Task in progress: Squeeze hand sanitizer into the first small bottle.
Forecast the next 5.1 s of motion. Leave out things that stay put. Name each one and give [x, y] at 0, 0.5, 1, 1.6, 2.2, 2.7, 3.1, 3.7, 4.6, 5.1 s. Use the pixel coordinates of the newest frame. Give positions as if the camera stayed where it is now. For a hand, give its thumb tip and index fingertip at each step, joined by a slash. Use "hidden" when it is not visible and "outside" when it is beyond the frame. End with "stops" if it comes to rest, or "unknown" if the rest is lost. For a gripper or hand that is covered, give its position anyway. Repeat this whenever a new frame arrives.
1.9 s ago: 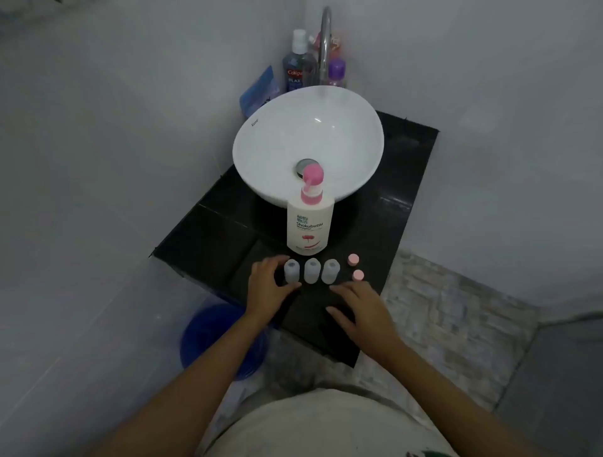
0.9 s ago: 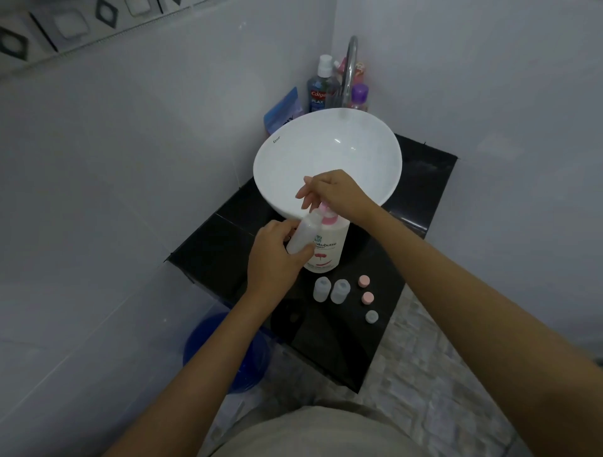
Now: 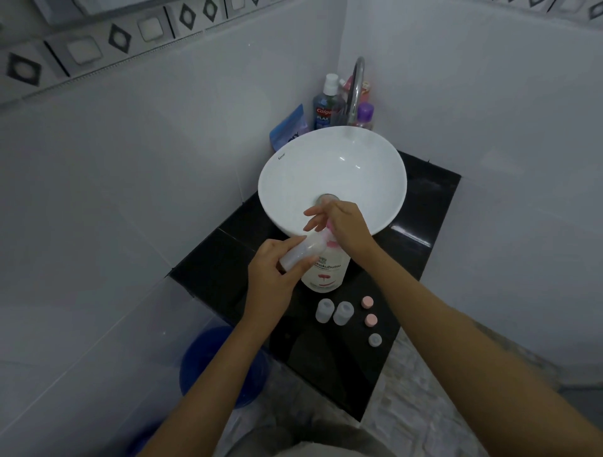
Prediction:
left hand: [315, 256]/[304, 234] [312, 252]/[304, 229] [309, 251]/[302, 227] [306, 252]/[301, 230] [306, 248]/[302, 229] [305, 248]/[302, 227] [304, 245]/[300, 225] [307, 249]/[302, 228] stops
right hand: [325, 200]/[307, 216] [323, 198]/[306, 221] [319, 200]/[305, 221] [319, 206]/[305, 228] [318, 203]/[304, 227] [319, 202]/[306, 226] [320, 192]/[304, 219] [326, 196]/[304, 218] [326, 198]/[306, 213] [326, 202]/[308, 218]

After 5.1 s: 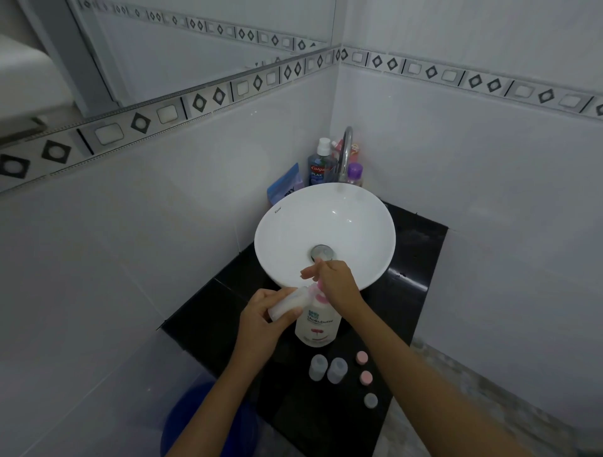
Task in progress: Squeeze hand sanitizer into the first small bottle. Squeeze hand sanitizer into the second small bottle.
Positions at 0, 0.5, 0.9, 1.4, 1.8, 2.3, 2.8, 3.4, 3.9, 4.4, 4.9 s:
small translucent plastic bottle: [291, 303] [291, 301] [290, 301] [291, 300] [290, 299] [288, 300] [283, 319] [291, 370] stops
small translucent plastic bottle: [318, 367] [318, 367] [318, 367] [318, 367] [318, 367] [318, 367] [318, 367] [318, 367] [318, 367] [318, 368] [317, 355]
left hand: [299, 309]/[295, 286] [298, 308]/[293, 285] [299, 306]/[295, 285] [301, 309]/[296, 283] [300, 304]/[290, 277] [294, 305]/[287, 282] [291, 329]/[284, 302] [295, 378]/[297, 365] [293, 379]/[296, 354] [326, 382]/[320, 344] [323, 363]/[315, 341]

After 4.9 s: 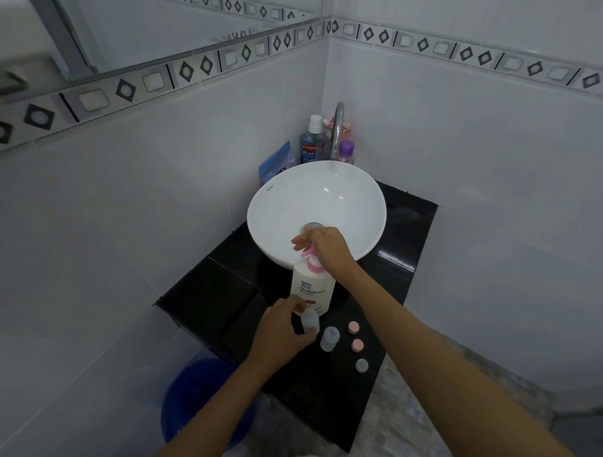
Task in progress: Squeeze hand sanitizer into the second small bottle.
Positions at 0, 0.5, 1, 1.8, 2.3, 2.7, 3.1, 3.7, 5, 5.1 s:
small translucent plastic bottle: [310, 322] [288, 273] [284, 270] [282, 266] [281, 266] [282, 266] [284, 268] [283, 266] [282, 261] [281, 261]
left hand: [316, 329]/[309, 310] [297, 275]/[293, 255] [298, 268]/[294, 253] [297, 266]/[292, 252] [296, 267]/[292, 252] [298, 266]/[292, 252] [297, 269]/[292, 255] [297, 269]/[293, 254] [298, 262]/[295, 246] [297, 265]/[296, 247]

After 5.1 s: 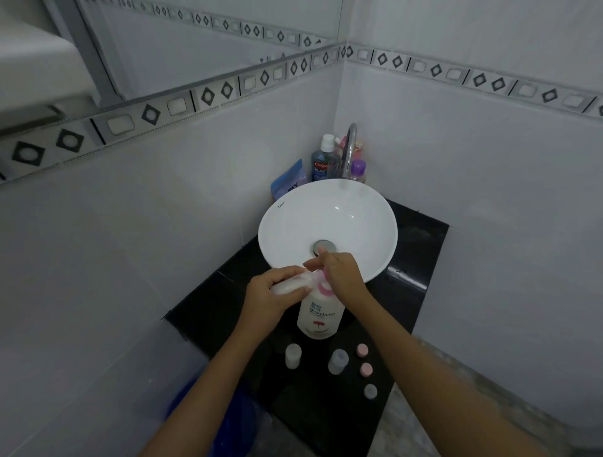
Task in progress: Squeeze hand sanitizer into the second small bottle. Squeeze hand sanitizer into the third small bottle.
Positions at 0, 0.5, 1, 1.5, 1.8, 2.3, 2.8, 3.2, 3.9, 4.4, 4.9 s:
small translucent plastic bottle: [293, 284] [294, 287] [298, 288] [286, 292] [304, 332] [315, 352] [313, 360] stops
small translucent plastic bottle: [338, 362] [338, 362] [338, 362] [338, 362] [338, 362] [338, 362] [338, 362] [338, 362] [345, 364] [297, 322] [299, 292]
left hand: [309, 287]/[308, 269] [309, 291]/[306, 272] [309, 294]/[302, 274] [295, 300]/[286, 278] [313, 340]/[308, 315] [321, 357]/[320, 339] [321, 363]/[318, 341] [326, 371]/[322, 335] [347, 365]/[342, 343] [306, 321]/[304, 305] [311, 293]/[305, 276]

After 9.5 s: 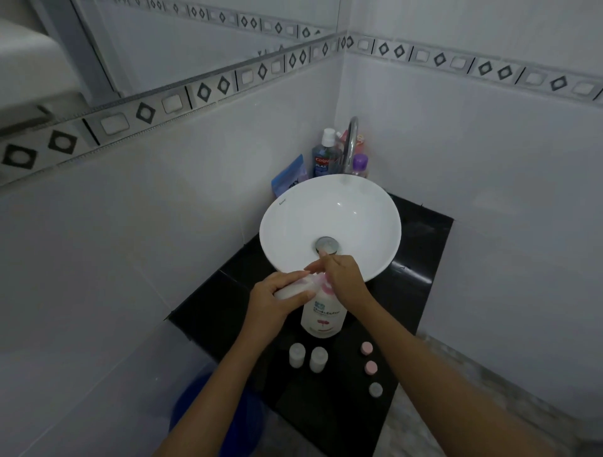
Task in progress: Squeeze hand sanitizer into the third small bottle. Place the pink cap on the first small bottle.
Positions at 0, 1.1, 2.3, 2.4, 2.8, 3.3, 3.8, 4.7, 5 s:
small translucent plastic bottle: [297, 288] [286, 287] [283, 356] [284, 360] [288, 367] [296, 367] [303, 384] [316, 391] [316, 393]
small pink cap: [367, 348] [367, 348] [365, 351] [366, 349] [359, 352] [344, 358] [340, 385] [355, 390] [358, 395]
left hand: [311, 292]/[306, 272] [295, 293]/[292, 273] [291, 362]/[290, 342] [292, 368]/[291, 346] [295, 372]/[294, 353] [305, 371]/[306, 352] [317, 391]/[320, 364] [332, 397]/[336, 370] [333, 402]/[338, 371]
right hand: [321, 250]/[307, 269] [320, 245]/[308, 263] [360, 341]/[373, 342] [356, 345]/[370, 346] [364, 349]/[368, 351] [347, 358]/[340, 343] [341, 372]/[338, 374] [356, 396]/[352, 374] [354, 399]/[353, 370]

